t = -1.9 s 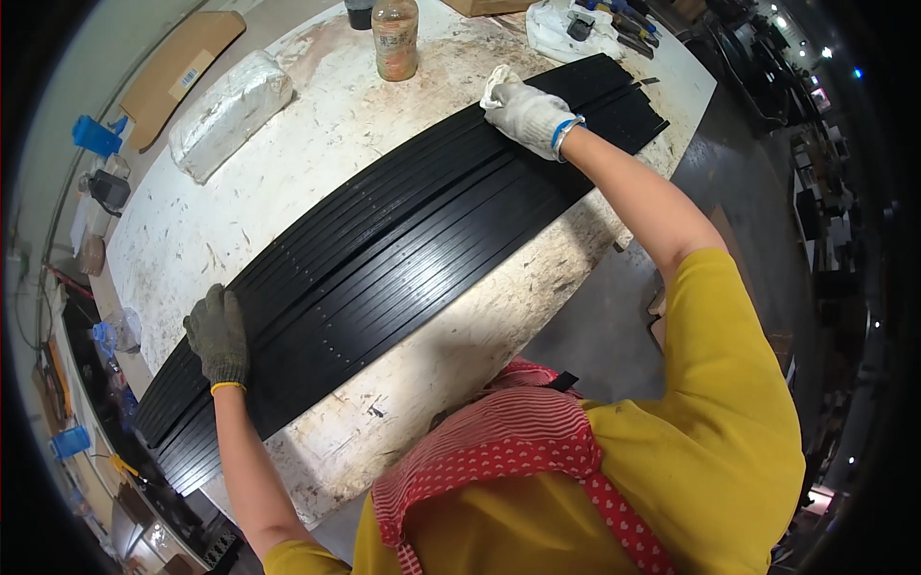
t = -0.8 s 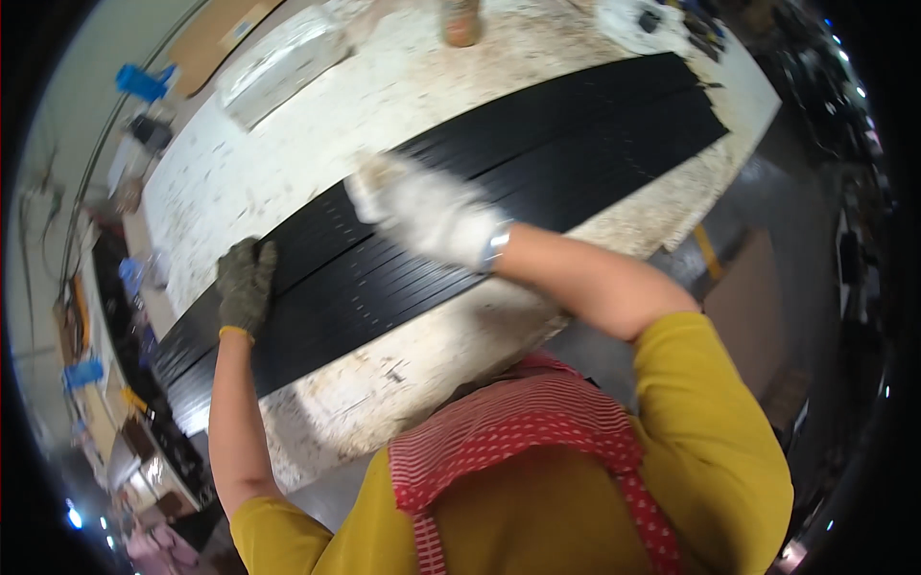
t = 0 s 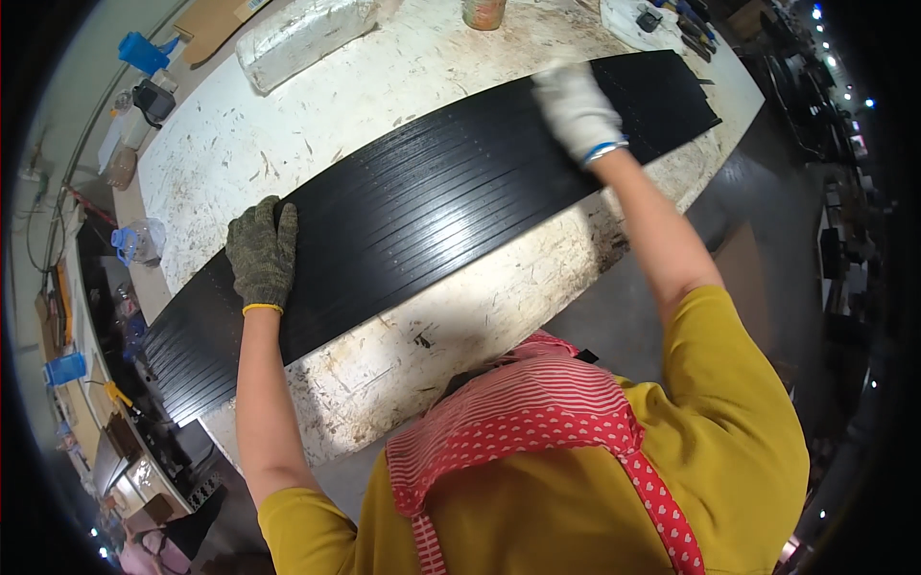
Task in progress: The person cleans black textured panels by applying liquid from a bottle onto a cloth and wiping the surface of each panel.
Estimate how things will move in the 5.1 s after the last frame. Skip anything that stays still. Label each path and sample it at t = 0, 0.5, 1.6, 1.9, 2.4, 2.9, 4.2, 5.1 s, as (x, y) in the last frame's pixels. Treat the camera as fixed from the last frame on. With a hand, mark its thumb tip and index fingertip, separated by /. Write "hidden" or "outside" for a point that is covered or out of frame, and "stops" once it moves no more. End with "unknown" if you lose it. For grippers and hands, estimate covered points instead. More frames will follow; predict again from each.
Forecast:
white wiping cloth: (554, 79) (607, 112) (540, 87) (524, 84) (445, 117) (372, 141) (147, 320) (142, 332)
bundle of long black panels: (439, 208) (438, 204) (329, 255) (320, 268) (323, 265) (297, 280) (280, 287) (293, 277)
left hand: (292, 206)/(274, 198) (289, 204)/(271, 196) (129, 342)/(137, 334) (153, 338)/(148, 320) (152, 333)/(156, 317) (150, 322)/(160, 310) (147, 328)/(158, 308) (163, 327)/(162, 313)
right hand: (544, 92)/(545, 85) (575, 135)/(578, 133) (516, 110)/(534, 87) (501, 105)/(526, 103) (439, 137)/(447, 148) (345, 159)/(344, 146) (161, 329)/(162, 335) (164, 365)/(163, 348)

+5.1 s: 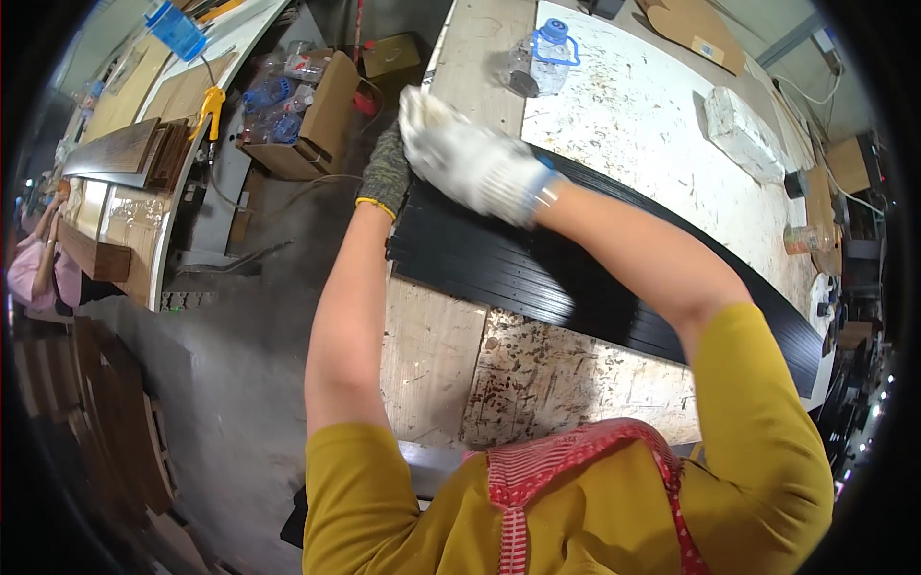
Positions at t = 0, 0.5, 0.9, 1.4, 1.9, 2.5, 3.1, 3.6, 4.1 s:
white wiping cloth: (419, 115) (426, 155) (382, 156) (503, 161) (626, 335) (373, 255) (504, 202) (504, 177) (496, 194)
bundle of long black panels: (612, 266) (636, 270) (608, 250) (627, 257) (600, 281) (619, 272) (618, 276) (604, 262) (606, 268)
left hand: (390, 135)/(401, 122) (448, 135)/(441, 115) (428, 134)/(428, 113) (407, 130)/(423, 110) (391, 197)/(403, 174) (396, 205)/(404, 184) (402, 312)/(380, 283) (369, 306)/(369, 277) (390, 302)/(389, 250)
right hand: (404, 178)/(412, 159) (436, 205)/(434, 199) (408, 196)/(408, 191) (517, 208)/(519, 198) (619, 376)/(617, 368) (400, 312)/(399, 302) (512, 244)/(514, 223) (507, 220)/(516, 200) (494, 250)/(502, 227)

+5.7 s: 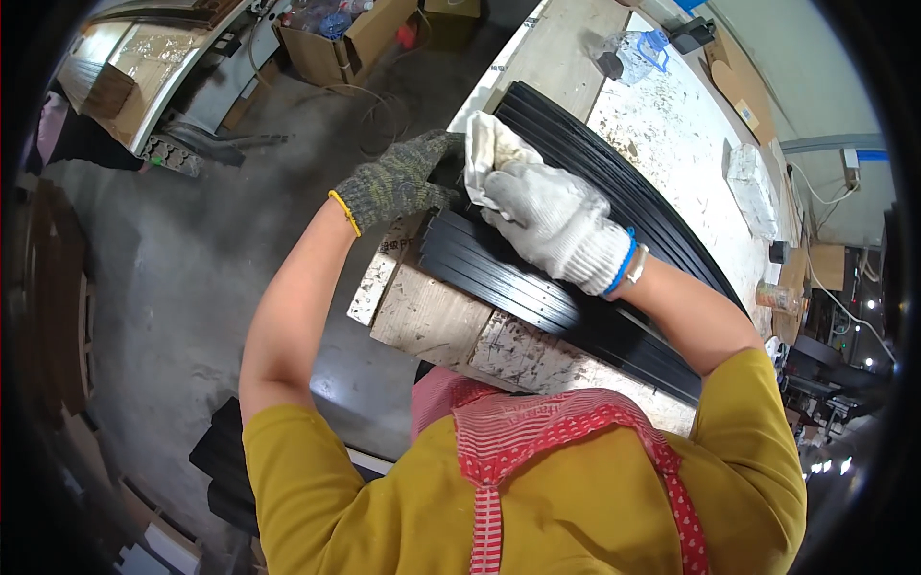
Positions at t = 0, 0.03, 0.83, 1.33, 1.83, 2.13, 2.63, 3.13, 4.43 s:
white wiping cloth: (492, 149) (490, 149) (462, 125) (486, 128) (721, 396) (740, 391) (713, 409) (743, 392) (737, 388)
bundle of long black panels: (619, 273) (617, 274) (611, 263) (632, 277) (553, 239) stops
plastic bottle with orange cap: (780, 299) (780, 299) (780, 299) (780, 299) (780, 299) (780, 299) (780, 299) (780, 299) (759, 356)
left hand: (455, 200)/(467, 141) (455, 199)/(469, 140) (446, 192)/(456, 142) (442, 186)/(455, 142) (398, 116)/(418, 94) (664, 169)/(662, 169) (743, 403)/(732, 373) (775, 303)/(780, 271) (737, 344)/(758, 330)
right hand: (482, 202)/(483, 189) (483, 206)/(484, 189) (458, 186)/(467, 180) (468, 181)/(470, 164) (737, 377)/(732, 373) (756, 401)/(754, 387) (727, 419)/(726, 401) (744, 406)/(744, 383) (745, 399)/(743, 376)

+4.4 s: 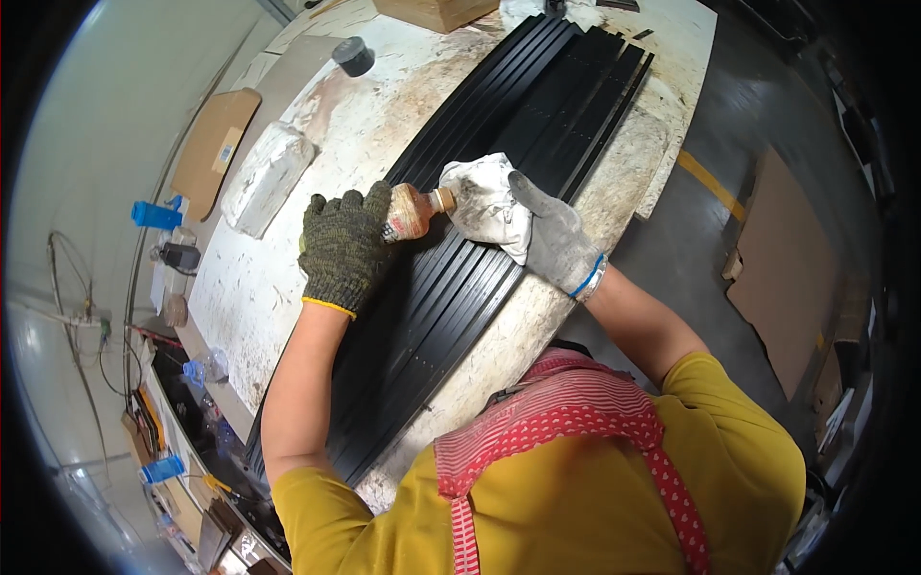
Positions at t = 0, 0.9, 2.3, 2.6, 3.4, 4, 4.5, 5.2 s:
white wiping cloth: (488, 203) (505, 162) (263, 463) (279, 456) (268, 470) (252, 483) (272, 513) (261, 495)
bundle of long black panels: (439, 266) (439, 266) (272, 481) (276, 488) (300, 474) (303, 476) (311, 436) (369, 363)
plastic bottle with orange cap: (393, 216) (315, 104) (324, 115) stops
left hand: (398, 240)/(378, 189) (342, 106)/(311, 95) (282, 473)/(276, 470) (289, 482)/(285, 469) (291, 459)/(287, 450) (290, 488)/(286, 480) (307, 496)/(304, 487) (281, 506)/(276, 500)
right hand: (516, 173)/(478, 175) (545, 134)/(514, 131) (285, 484)/(289, 473) (304, 475)/(296, 470) (290, 485)/(289, 485) (265, 487)/(265, 479) (294, 525)/(292, 521) (280, 514)/(283, 505)

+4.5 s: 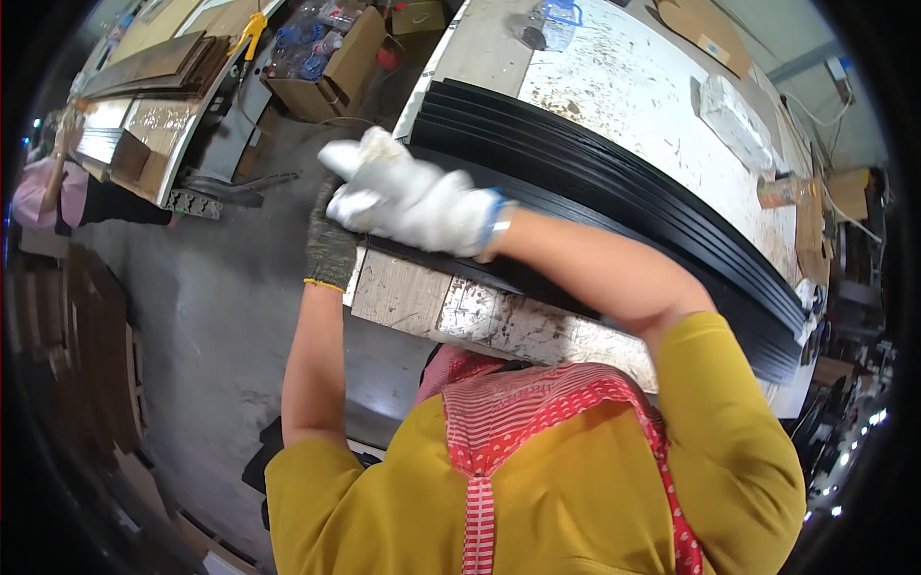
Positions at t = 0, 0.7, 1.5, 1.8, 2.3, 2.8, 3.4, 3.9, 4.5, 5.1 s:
white wiping cloth: (360, 161) (395, 128) (688, 396) (657, 370) (654, 359) (732, 376) (739, 278) (481, 130) (491, 159) (421, 136)
bundle of long black panels: (583, 223) (632, 256) (684, 277) (692, 281) (695, 290) (654, 279) (594, 241) (597, 248) (595, 246) (582, 242)
left hand: (340, 190)/(348, 179) (312, 156)/(304, 139) (675, 165)/(668, 142) (707, 221)/(697, 199) (717, 254)/(702, 219) (656, 234)/(648, 196) (635, 207)/(621, 182) (418, 115)/(433, 111) (396, 100)/(428, 105) (411, 131)/(420, 120)
right hand: (366, 218)/(357, 205) (376, 180)/(383, 176) (702, 398)/(690, 388) (666, 364)/(657, 360) (653, 354)/(651, 347) (755, 386)/(759, 371) (728, 272)/(739, 257) (488, 181)/(490, 160) (481, 184)/(483, 149) (414, 192)/(413, 185)

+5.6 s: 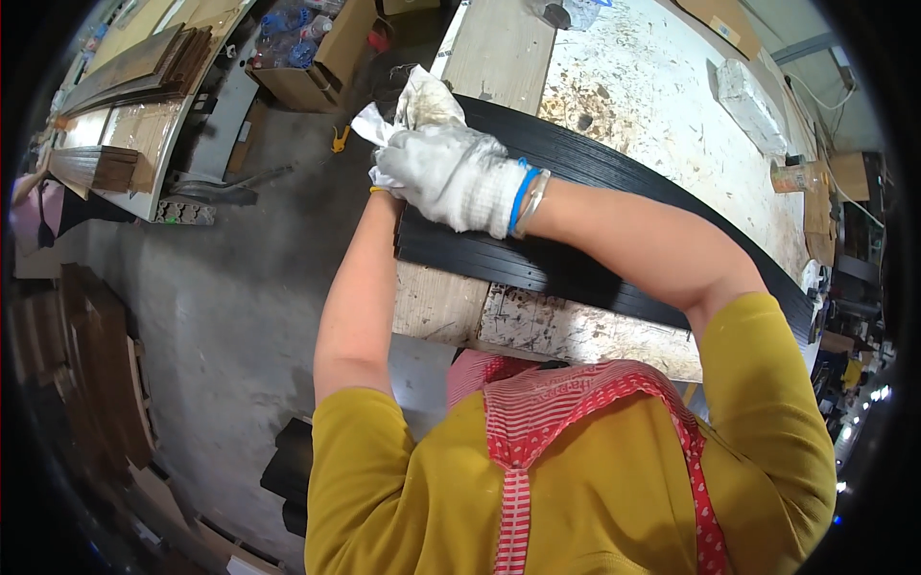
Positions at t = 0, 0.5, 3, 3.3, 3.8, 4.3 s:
white wiping cloth: (413, 112) (423, 118) (766, 274) (789, 276) (777, 290) (796, 307)
bundle of long black panels: (612, 230) hidden (707, 265) (704, 262) (712, 274) (734, 292)
right hand: (403, 185)/(408, 174) (422, 195)/(419, 185) (766, 284)/(767, 268) (777, 284)/(782, 275) (769, 301)/(777, 291) (788, 307)/(793, 303)

